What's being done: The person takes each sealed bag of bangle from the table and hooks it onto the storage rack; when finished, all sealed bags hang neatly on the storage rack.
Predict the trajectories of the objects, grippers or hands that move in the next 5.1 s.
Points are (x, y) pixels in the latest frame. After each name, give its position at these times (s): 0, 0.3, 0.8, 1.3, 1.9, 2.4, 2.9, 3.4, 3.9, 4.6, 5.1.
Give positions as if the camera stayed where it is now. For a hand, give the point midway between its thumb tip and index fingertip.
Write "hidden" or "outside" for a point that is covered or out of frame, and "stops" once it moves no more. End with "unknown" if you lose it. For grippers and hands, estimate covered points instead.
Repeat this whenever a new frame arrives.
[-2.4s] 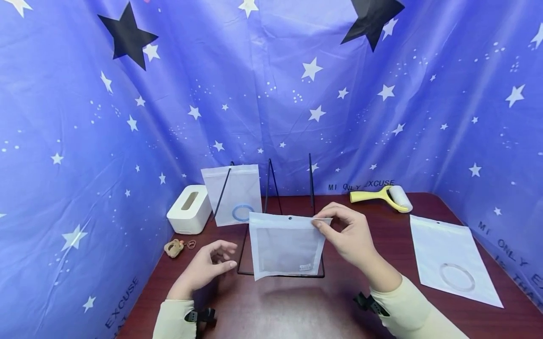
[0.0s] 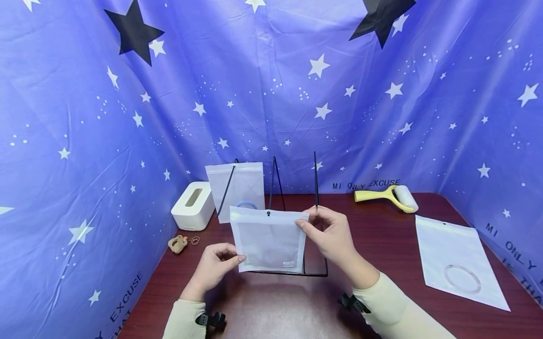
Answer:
small translucent zip bag with label: (270, 241) (271, 238) (272, 230) (272, 222) (272, 211) (274, 203) (274, 197) stops
left hand: (245, 259) (246, 257) (249, 250) (249, 241) (249, 228) (252, 221) (253, 215) stops
right hand: (304, 222) (303, 217) (304, 210) (303, 203) (302, 191) (302, 184) (300, 177) (302, 174) (304, 173) (305, 172) (312, 170)

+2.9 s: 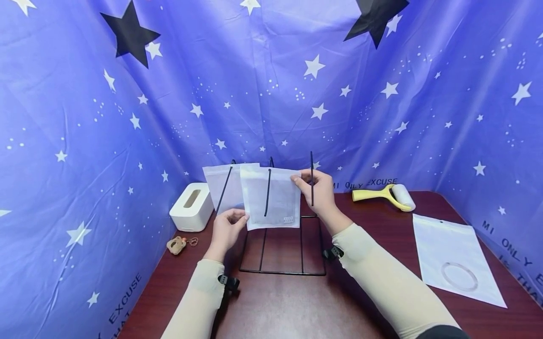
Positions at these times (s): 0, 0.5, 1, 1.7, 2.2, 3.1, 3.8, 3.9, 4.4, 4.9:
left hand: (251, 216) (252, 213) (253, 213) (252, 213) (251, 213) (242, 225) (242, 247) (242, 250) (242, 256) (245, 259)
right hand: (297, 177) (299, 174) (301, 173) (302, 172) (308, 170) (363, 183) (417, 184) (422, 183) (435, 183) (446, 181)

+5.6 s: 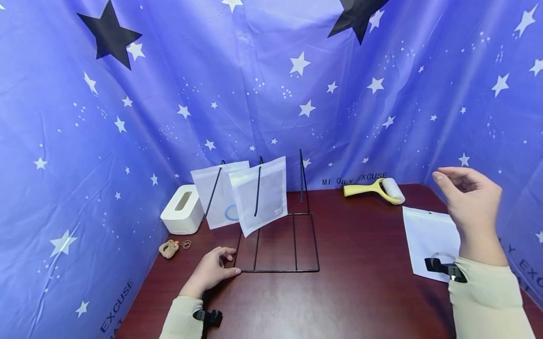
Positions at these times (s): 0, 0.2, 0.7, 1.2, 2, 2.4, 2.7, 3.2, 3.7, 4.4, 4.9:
zip bag with pinkish bangle: (436, 245) (436, 245) (436, 245) (436, 245) (442, 252) (440, 254) (441, 257) (438, 259) (434, 259) (425, 260) (423, 255)
right hand: (445, 172) (444, 172) (451, 182) (447, 194) (439, 215) (433, 223) (436, 220) (438, 222) unknown

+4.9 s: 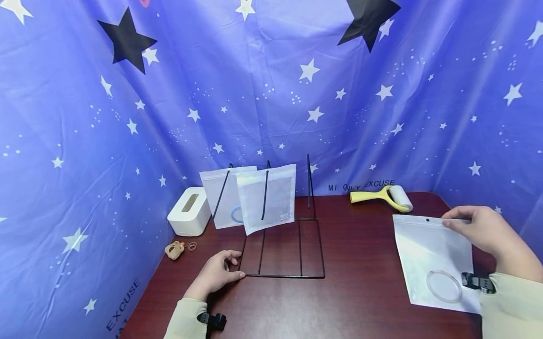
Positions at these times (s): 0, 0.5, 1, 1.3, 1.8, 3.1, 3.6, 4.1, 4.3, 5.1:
zip bag with pinkish bangle: (436, 262) (433, 248) (430, 233) (434, 225) (429, 231) (408, 227) (400, 228) (379, 229) (371, 229) (347, 233)
left hand: (246, 266) (245, 266) (245, 266) (246, 267) (246, 267) (246, 267) (245, 266) (244, 264) (246, 260) (276, 261)
right hand: (449, 223) (456, 212) (468, 208) (469, 202) (470, 200) (454, 197) (439, 195) (417, 196) (408, 197) (377, 201)

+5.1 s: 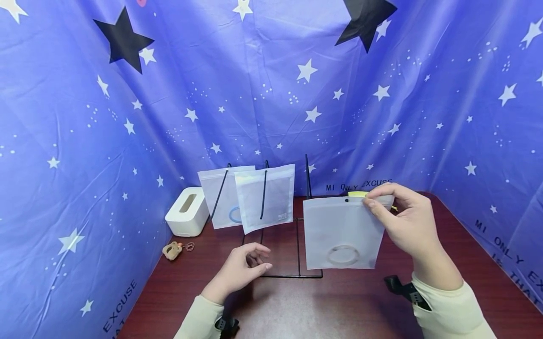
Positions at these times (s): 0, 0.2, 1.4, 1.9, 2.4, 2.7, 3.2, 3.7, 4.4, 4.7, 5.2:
zip bag with pinkish bangle: (344, 233) (337, 234) (316, 240) (310, 237) (307, 236) (307, 232) (306, 221) (304, 211) (304, 200) (305, 197) (305, 194)
left hand: (275, 261) (285, 262) (292, 269) (287, 266) (285, 264) (283, 259) (280, 247) (282, 237) (283, 225) (284, 221) (285, 219)
right hand: (375, 201) (367, 203) (340, 211) (332, 207) (330, 207) (328, 202) (327, 191) (324, 182) (323, 169) (323, 165) (323, 162)

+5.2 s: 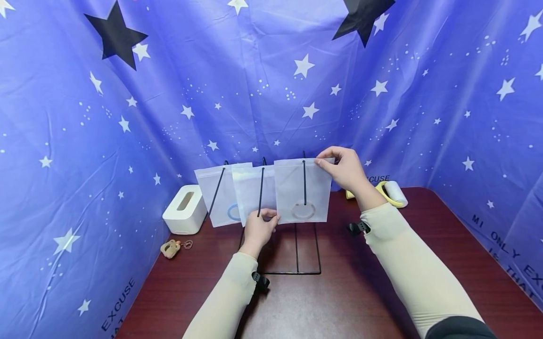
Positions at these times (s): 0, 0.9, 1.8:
right hand: (320, 159) (323, 158) (331, 156)

